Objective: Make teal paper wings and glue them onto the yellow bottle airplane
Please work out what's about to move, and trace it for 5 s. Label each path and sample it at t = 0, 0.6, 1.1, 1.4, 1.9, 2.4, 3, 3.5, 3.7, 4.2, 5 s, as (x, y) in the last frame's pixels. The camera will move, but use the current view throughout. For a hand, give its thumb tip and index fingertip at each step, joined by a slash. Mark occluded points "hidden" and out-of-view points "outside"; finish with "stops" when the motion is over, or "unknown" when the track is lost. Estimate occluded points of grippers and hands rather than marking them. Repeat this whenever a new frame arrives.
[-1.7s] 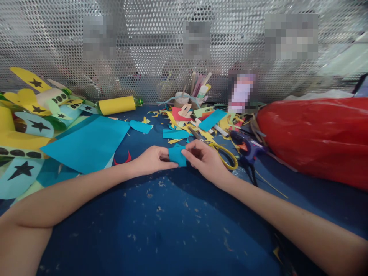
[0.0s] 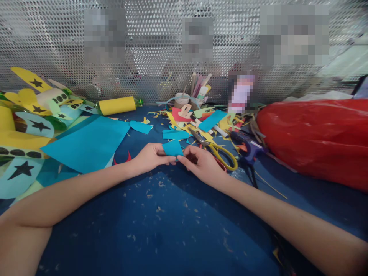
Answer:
small teal paper piece: (173, 149) (174, 149) (174, 148) (177, 143) (176, 140) (180, 137) (175, 143) (176, 143) (175, 143) (175, 146) (178, 155)
left hand: (178, 160)/(179, 157) (177, 158)/(177, 157) (177, 160)/(178, 154) (175, 154)/(172, 148) (173, 150)/(169, 144) (170, 148)/(170, 143) (177, 154)/(172, 159) (174, 147)/(170, 153) (174, 149)/(169, 153) (176, 151)/(174, 154) (176, 152)/(176, 153)
right hand: (177, 157)/(185, 161) (176, 160)/(184, 163) (177, 157)/(184, 163) (178, 153)/(184, 157) (181, 148)/(182, 153) (184, 145)/(186, 151) (179, 154)/(183, 155) (183, 148)/(182, 153) (183, 147)/(184, 153) (179, 153)/(186, 157) (183, 147)/(187, 154)

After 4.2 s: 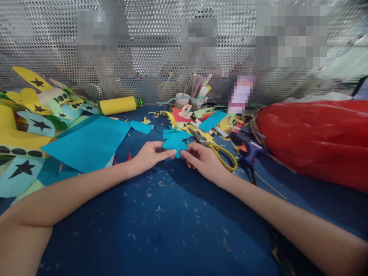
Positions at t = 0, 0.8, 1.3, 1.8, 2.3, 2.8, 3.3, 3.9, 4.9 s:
small teal paper piece: (175, 146) (179, 154) (166, 141) (160, 129) (165, 129) (175, 153) (162, 121) (163, 123) (168, 131)
scissors with red and yellow handles: (216, 150) (216, 150) (206, 149) (210, 133) (202, 143) (202, 145) (204, 145) (201, 150) (200, 153)
left hand: (176, 151)/(174, 154) (177, 152)/(176, 152) (164, 136)/(165, 139) (158, 127)/(156, 118) (161, 125)/(161, 124) (176, 150)/(179, 143) (161, 123)/(157, 111) (163, 125)/(158, 112) (168, 131)/(164, 119)
right hand: (180, 152)/(187, 157) (184, 147)/(187, 154) (202, 148)/(214, 149) (197, 139)/(208, 140) (188, 145)/(196, 152) (182, 152)/(191, 148) (190, 142)/(196, 154) (186, 149)/(203, 163) (183, 150)/(201, 164)

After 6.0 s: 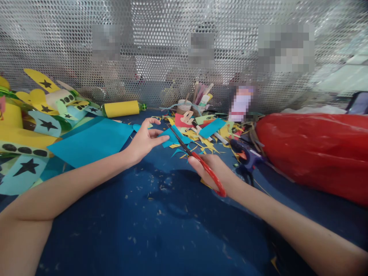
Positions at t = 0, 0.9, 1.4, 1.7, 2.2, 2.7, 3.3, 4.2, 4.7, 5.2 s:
small teal paper piece: (170, 137) (167, 154) (165, 154) (165, 154) (172, 173) (171, 170) (172, 171) stops
scissors with red and yellow handles: (198, 159) (215, 152) (209, 157) stops
teal paper square offcut: hidden (174, 151) (169, 146) (172, 146) (164, 153) stops
left hand: (169, 137)/(160, 125) (173, 149)/(170, 146) (167, 144)/(167, 144) (169, 142)/(170, 143) (173, 170)/(173, 166) (169, 178)/(171, 182) (169, 179)/(170, 182) (170, 180)/(168, 180) (170, 179)/(166, 180) (169, 180)/(171, 182)
right hand: (184, 156)/(202, 171) (184, 160)/(178, 154) (202, 142)/(198, 136) (189, 155)/(186, 150) (177, 177)/(176, 178) (176, 177)/(175, 179) (179, 178)/(176, 180) (175, 180)/(177, 182) stops

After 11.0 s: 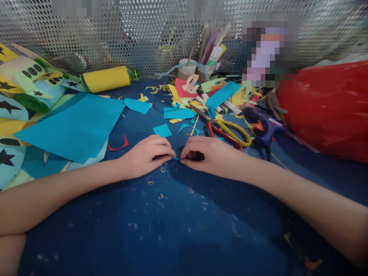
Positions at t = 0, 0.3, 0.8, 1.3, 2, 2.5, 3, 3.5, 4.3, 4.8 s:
right hand: (183, 159)/(184, 162) (183, 159)/(184, 161) (182, 157)/(185, 158) (186, 147)/(185, 153) (187, 158)/(186, 158) (187, 156)/(185, 156) (186, 156)/(185, 158) (186, 157)/(185, 159) (182, 155)/(183, 154) (183, 154)/(184, 155)

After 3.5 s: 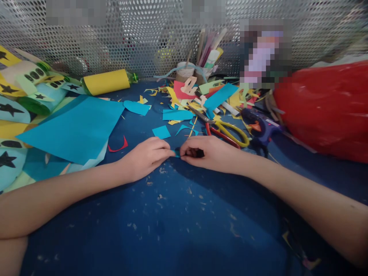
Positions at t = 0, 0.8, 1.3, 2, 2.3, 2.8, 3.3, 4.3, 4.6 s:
small teal paper piece: (177, 153) (178, 153) (177, 154) (181, 157) (178, 151) (179, 137) (178, 140) stops
left hand: (169, 156)/(176, 157) (176, 153)/(174, 156) (176, 155)/(175, 154) (170, 165)/(175, 163) (168, 163)/(176, 164) (176, 142)/(171, 132) (175, 141)/(173, 142) (177, 144)/(173, 141) (175, 141)/(173, 136)
right hand: (185, 157)/(183, 159) (181, 156)/(182, 155) (181, 155)/(182, 156) (174, 150)/(177, 162) (178, 154)/(177, 156) (180, 143)/(181, 143) (179, 145)/(179, 145) (177, 148)/(178, 148) (176, 151)/(177, 149)

